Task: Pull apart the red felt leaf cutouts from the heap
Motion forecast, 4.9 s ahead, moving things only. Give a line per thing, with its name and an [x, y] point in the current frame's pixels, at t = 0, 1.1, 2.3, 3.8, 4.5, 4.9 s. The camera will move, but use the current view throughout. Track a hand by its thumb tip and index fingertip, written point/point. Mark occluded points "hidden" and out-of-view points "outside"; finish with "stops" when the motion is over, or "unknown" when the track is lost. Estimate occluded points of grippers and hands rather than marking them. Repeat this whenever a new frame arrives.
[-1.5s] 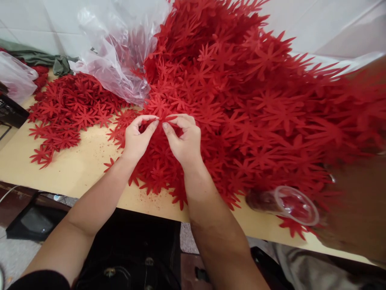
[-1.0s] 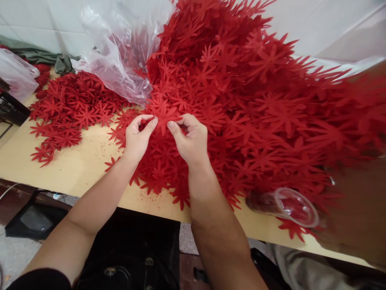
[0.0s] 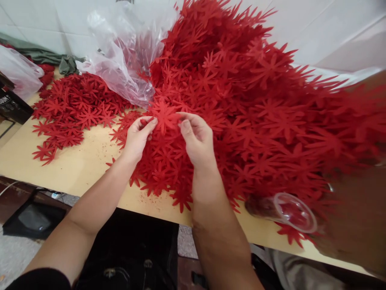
stack of red felt leaf cutouts: [166, 118] [171, 122] [170, 124] [168, 120] [202, 117] [198, 119]
left hand: [155, 119]/[151, 121] [154, 118]/[149, 121] [158, 120]/[163, 113] [160, 123]/[155, 124] [152, 117]/[148, 123] [147, 119]/[142, 107]
right hand: [183, 122]/[178, 118] [186, 119]/[183, 128] [173, 124]/[173, 128] [176, 126]/[178, 122] [193, 117]/[192, 116] [193, 115]/[188, 126]

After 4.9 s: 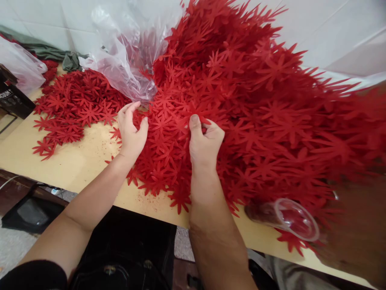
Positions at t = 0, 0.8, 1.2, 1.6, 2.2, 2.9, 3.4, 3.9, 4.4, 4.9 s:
stack of red felt leaf cutouts: [199, 119] [181, 119] [166, 118] [186, 120] [188, 120] [171, 123] [172, 127] [170, 124] [174, 124] [163, 122]
left hand: [147, 118]/[143, 105] [170, 128]/[170, 122] [157, 120]/[156, 124] [152, 119]/[151, 124] [158, 125]/[156, 129] [160, 127]/[160, 130] [165, 128]/[165, 129] [173, 129]/[168, 127] [155, 118]/[156, 122] [156, 118]/[154, 117]
right hand: [194, 114]/[189, 126] [180, 120]/[178, 134] [164, 131]/[165, 130] [184, 118]/[184, 126] [184, 120]/[184, 124] [185, 120]/[175, 116] [178, 121]/[177, 128] [172, 123]/[183, 137] [170, 128]/[174, 131] [170, 127]/[172, 124]

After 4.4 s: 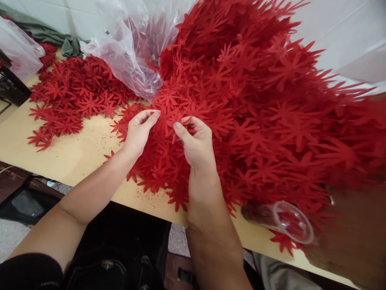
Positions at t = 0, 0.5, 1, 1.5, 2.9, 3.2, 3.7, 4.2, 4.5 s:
stack of red felt leaf cutouts: [179, 119] [167, 117] [170, 118] [193, 118] [174, 118] [177, 121] [192, 119] [172, 119] [172, 120]
left hand: [159, 112]/[160, 116] [160, 112]/[157, 111] [165, 116]/[163, 115] [154, 114]/[155, 105] [166, 116]/[161, 118] [173, 121]/[169, 121] [156, 110]/[154, 115] [167, 122]/[166, 122] [167, 121]/[165, 123]
right hand: [175, 124]/[178, 127] [175, 122]/[176, 119] [171, 120]/[170, 129] [190, 115]/[187, 112] [180, 119]/[183, 121] [180, 118]/[182, 129] [186, 117]/[185, 130] [168, 126]/[171, 119] [166, 128]/[171, 120]

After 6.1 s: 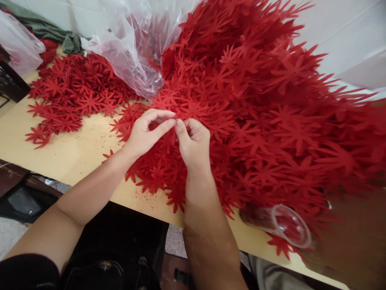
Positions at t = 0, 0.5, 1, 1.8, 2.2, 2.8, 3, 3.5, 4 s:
stack of red felt leaf cutouts: hidden hidden hidden hidden [100, 102] [153, 109] [179, 127] [166, 151] [146, 156]
left hand: [174, 121]/[173, 118] [176, 127]/[172, 127] [177, 127]/[172, 125] [123, 105]/[127, 98] [111, 112]/[112, 100] [160, 118]/[158, 94] [188, 135]/[187, 128] [160, 124]/[186, 123] [148, 134]/[174, 124]
right hand: [177, 120]/[180, 136] [175, 125]/[177, 137] [175, 122]/[177, 135] [202, 119]/[222, 105] [202, 118]/[208, 109] [188, 123]/[192, 106] [187, 124]/[185, 107] [175, 145]/[186, 113] [133, 180]/[139, 144]

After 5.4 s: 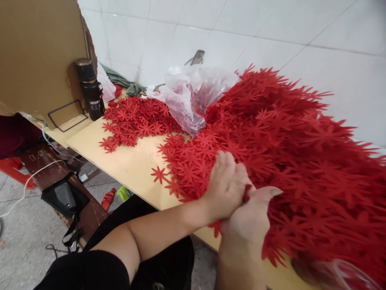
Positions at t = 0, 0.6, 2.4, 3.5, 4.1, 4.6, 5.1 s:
stack of red felt leaf cutouts: [247, 193] [230, 186] [271, 210] [248, 198] [263, 206] [266, 205] [269, 203]
left hand: [240, 172]/[233, 154] [221, 167]/[252, 166] [273, 185]/[261, 164] [242, 176]/[267, 168] [262, 183]/[272, 159] [352, 221]/[337, 170] [276, 179]/[262, 160]
right hand: [271, 187]/[239, 163] [234, 183]/[265, 161] [303, 203]/[257, 169] [269, 197]/[249, 161] [297, 198]/[265, 165] [348, 201]/[296, 159] [322, 195]/[272, 163]

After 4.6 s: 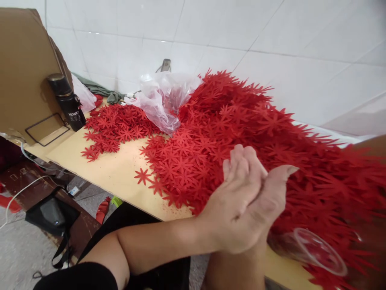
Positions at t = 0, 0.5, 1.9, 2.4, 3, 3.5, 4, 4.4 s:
stack of red felt leaf cutouts: [227, 191] [230, 190] [207, 158] [200, 160] [202, 160] [216, 162] [226, 153] [204, 148]
left hand: [271, 194]/[263, 154] [229, 168]/[222, 153] [208, 155]/[205, 150] [204, 157]/[199, 152] [206, 159]/[202, 152] [211, 167]/[211, 159] [200, 147]/[204, 149] [199, 148]/[198, 149]
right hand: [280, 178]/[244, 148] [264, 177]/[230, 154] [281, 240]/[294, 244] unknown

